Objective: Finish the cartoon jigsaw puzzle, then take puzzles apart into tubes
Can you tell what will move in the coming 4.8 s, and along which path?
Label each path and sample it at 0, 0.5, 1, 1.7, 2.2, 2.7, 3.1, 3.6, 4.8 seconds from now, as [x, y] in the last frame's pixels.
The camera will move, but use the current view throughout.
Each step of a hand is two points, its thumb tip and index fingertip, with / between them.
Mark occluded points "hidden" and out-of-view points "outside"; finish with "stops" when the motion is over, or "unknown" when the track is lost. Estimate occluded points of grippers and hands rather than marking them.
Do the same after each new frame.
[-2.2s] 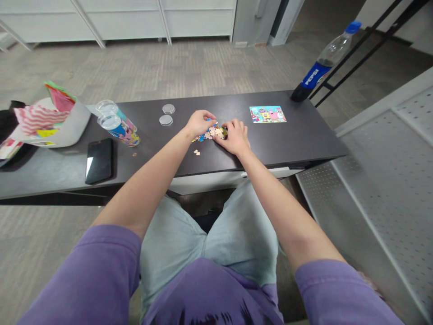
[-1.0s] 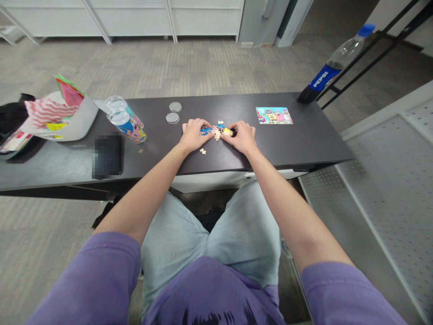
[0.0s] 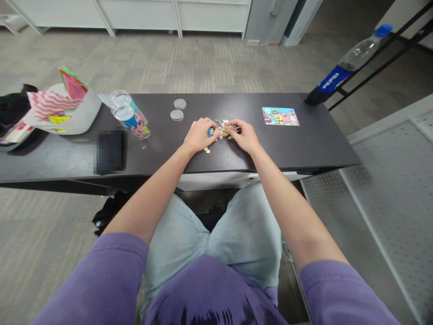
small colorful jigsaw puzzle pieces: [221, 131] [221, 131] [220, 131] [220, 130] [220, 131] [216, 132] [216, 130] [219, 132] [211, 133]
left hand: [220, 135]/[216, 128] [219, 130]/[215, 120] [218, 130]/[214, 125] [220, 130]/[216, 124] [220, 129]/[215, 125] [208, 136]/[201, 128] [213, 128]/[208, 125] [220, 127]/[217, 122] [201, 100]/[215, 99]
right hand: [225, 130]/[223, 127] [226, 129]/[224, 127] [225, 129]/[223, 128] [222, 128]/[224, 127] [224, 131]/[223, 130] [218, 138]/[225, 129] [221, 133]/[221, 131] [227, 129]/[228, 127] [203, 141]/[206, 125]

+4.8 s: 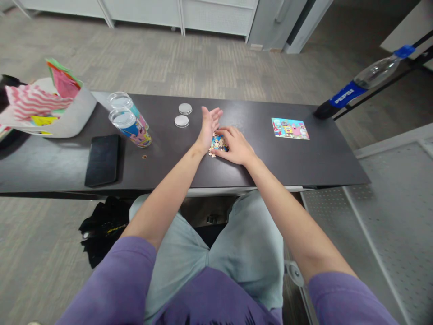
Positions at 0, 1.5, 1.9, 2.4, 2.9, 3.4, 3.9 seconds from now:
small colorful jigsaw puzzle pieces: [218, 143] [222, 140] [221, 144] [222, 142] [223, 142] [225, 142] [229, 145]
left hand: [210, 108]/[223, 107] [222, 149]/[218, 139] [219, 145]/[214, 138] [219, 148]/[213, 141] [217, 144]/[211, 138] stops
right hand: [209, 151]/[212, 133] [214, 145]/[216, 135] [211, 145]/[219, 139] [215, 144]/[218, 140] [218, 145]/[219, 145] [220, 142]/[222, 144] [225, 135]/[229, 135]

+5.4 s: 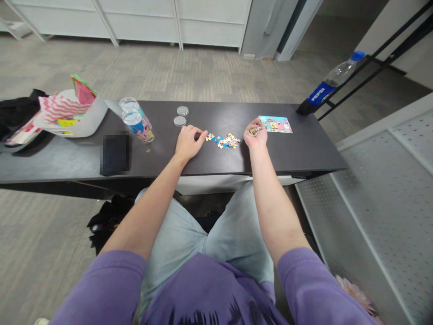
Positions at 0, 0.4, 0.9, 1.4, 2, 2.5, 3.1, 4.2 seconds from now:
small colorful jigsaw puzzle pieces: [254, 131] [256, 132] [243, 125] [231, 119] [223, 113] [223, 115] [221, 115] [219, 114]
clear tube with dark blue cartoon label: [139, 128] [139, 128] [144, 127] [198, 135] [201, 137] [201, 136] stops
left hand: [207, 134]/[203, 131] [182, 135]/[168, 121] [154, 125]/[141, 120] [204, 140]/[197, 127] [206, 143]/[200, 129] [205, 143]/[200, 129] [202, 142]/[200, 127] [201, 142]/[199, 127]
right hand: [261, 115]/[257, 117] [262, 110]/[257, 112] [246, 100]/[247, 112] [240, 94]/[234, 108] [241, 91]/[227, 103] [238, 94]/[227, 104] [240, 92]/[224, 106] [239, 92]/[218, 104]

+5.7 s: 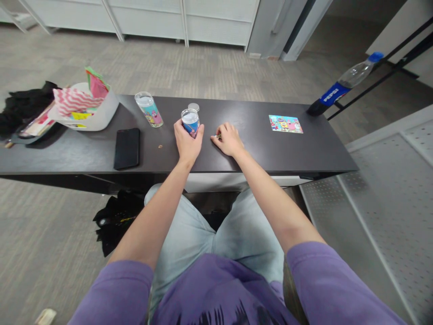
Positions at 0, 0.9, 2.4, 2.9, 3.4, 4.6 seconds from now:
small colorful jigsaw puzzle pieces: [219, 137] [218, 138] [236, 122] [231, 113] [233, 111] [235, 144]
clear tube with dark blue cartoon label: [191, 125] [192, 124] [211, 130] [210, 130] [209, 129] [198, 126]
left hand: [199, 124]/[188, 117] [200, 125]/[187, 118] [214, 138]/[209, 122] [211, 138]/[208, 121] [210, 137]/[207, 121] [206, 130]/[193, 120]
right hand: [212, 138]/[214, 135] [213, 137]/[214, 139] [246, 100]/[245, 115] [252, 92]/[237, 104] [254, 87]/[235, 102] [226, 146]/[229, 142]

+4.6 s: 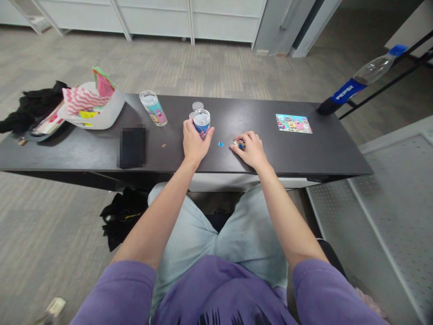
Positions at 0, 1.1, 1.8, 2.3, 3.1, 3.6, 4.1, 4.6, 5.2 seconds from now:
small colorful jigsaw puzzle pieces: [239, 144] [247, 151] [263, 142] stops
left hand: [210, 130]/[197, 119] [228, 150]/[221, 143] [225, 151]/[218, 146] [222, 155]/[215, 150] [222, 171]/[217, 167] [263, 144]/[260, 133] [239, 155]/[232, 147] [237, 153]/[231, 148] [248, 148]/[243, 143]
right hand: [230, 146]/[233, 142] [260, 112]/[262, 132] [270, 122]/[268, 131] [272, 119]/[267, 132] [268, 123]/[266, 130] [266, 128]/[269, 129] [269, 124]/[268, 129] stops

